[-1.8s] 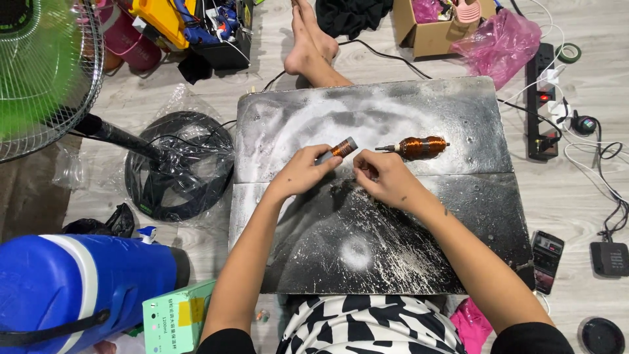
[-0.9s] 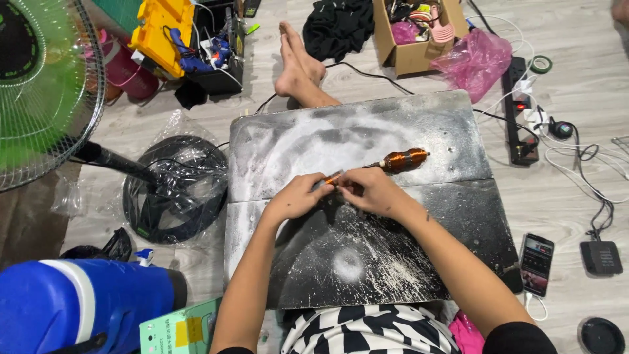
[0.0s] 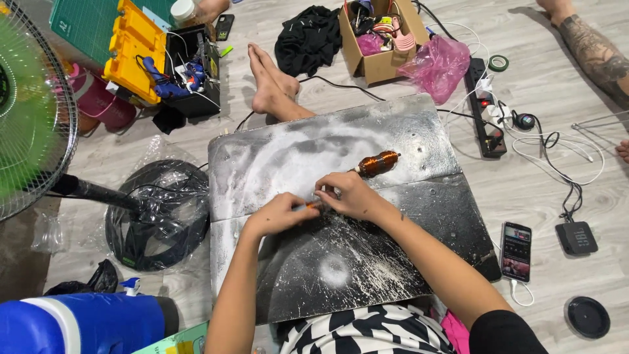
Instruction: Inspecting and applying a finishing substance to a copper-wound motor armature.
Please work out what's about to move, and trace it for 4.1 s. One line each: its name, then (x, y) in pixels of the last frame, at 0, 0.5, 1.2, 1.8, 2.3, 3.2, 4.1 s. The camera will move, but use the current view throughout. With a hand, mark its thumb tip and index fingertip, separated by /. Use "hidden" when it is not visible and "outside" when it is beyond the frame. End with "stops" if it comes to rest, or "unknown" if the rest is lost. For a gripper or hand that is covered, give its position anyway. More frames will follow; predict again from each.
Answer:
gray tube with copper winding: (309, 206) (301, 198) (303, 184) (318, 223) (307, 188) (320, 218) (289, 179)
left hand: (315, 214)/(302, 224) (300, 211)/(302, 208) (301, 194)/(299, 204) (311, 230)/(318, 226) (307, 200)/(306, 204) (315, 225)/(311, 231) (297, 184)/(292, 187)
right hand: (321, 191)/(318, 190) (316, 198)/(313, 198) (319, 196)/(318, 194) (322, 197)/(321, 194) (322, 201)/(322, 199) (323, 195)/(320, 193) (366, 165)/(357, 155)

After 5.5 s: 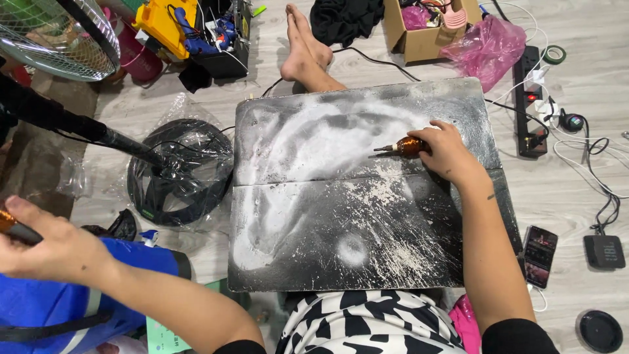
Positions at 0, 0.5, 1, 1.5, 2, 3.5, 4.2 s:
gray tube with copper winding: (8, 222) (315, 169) (339, 170) (351, 199) (339, 168) (339, 184) (335, 165)
left hand: (11, 201)/(22, 221) (318, 179)/(311, 166) (345, 182)/(333, 173) (354, 209)/(343, 206) (344, 182)/(332, 178) (343, 197)/(339, 200) (334, 177)/(335, 182)
right hand: (426, 155)/(411, 135) (381, 161)/(369, 144) (356, 177)/(348, 172) (359, 180)/(354, 180) (353, 178)/(350, 175) (355, 179)/(351, 175) (357, 183)/(353, 182)

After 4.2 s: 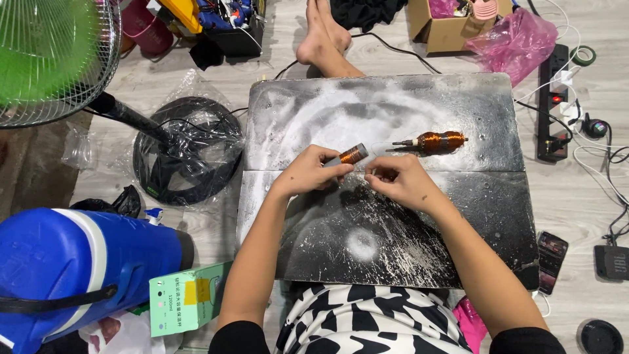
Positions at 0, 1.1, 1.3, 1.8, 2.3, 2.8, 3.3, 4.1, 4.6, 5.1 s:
gray tube with copper winding: (348, 156) (344, 178) (355, 196) (343, 156) (355, 188) (351, 163) (363, 191) (361, 161) (356, 156) (323, 138)
copper-wound armature with metal shaft: (438, 143) (438, 143) (438, 143) (438, 143) (438, 143) (438, 143) (438, 143) (438, 143) (415, 160) (422, 154)
left hand: (347, 169)/(347, 174) (342, 192)/(340, 192) (352, 209)/(348, 207) (343, 171)/(338, 173) (353, 198)/(343, 199) (352, 178)/(351, 170) (361, 203)/(355, 199) (368, 163)/(362, 167) (365, 162)/(352, 168) (334, 141)/(323, 144)
right hand: (369, 177)/(366, 175) (360, 184)/(354, 178) (368, 168)/(365, 165) (363, 178)/(357, 176) (366, 173)/(364, 171) (367, 170)/(366, 169) (375, 180)/(372, 177) (382, 175)/(378, 171) (419, 172)/(408, 143) (426, 164)/(421, 135)

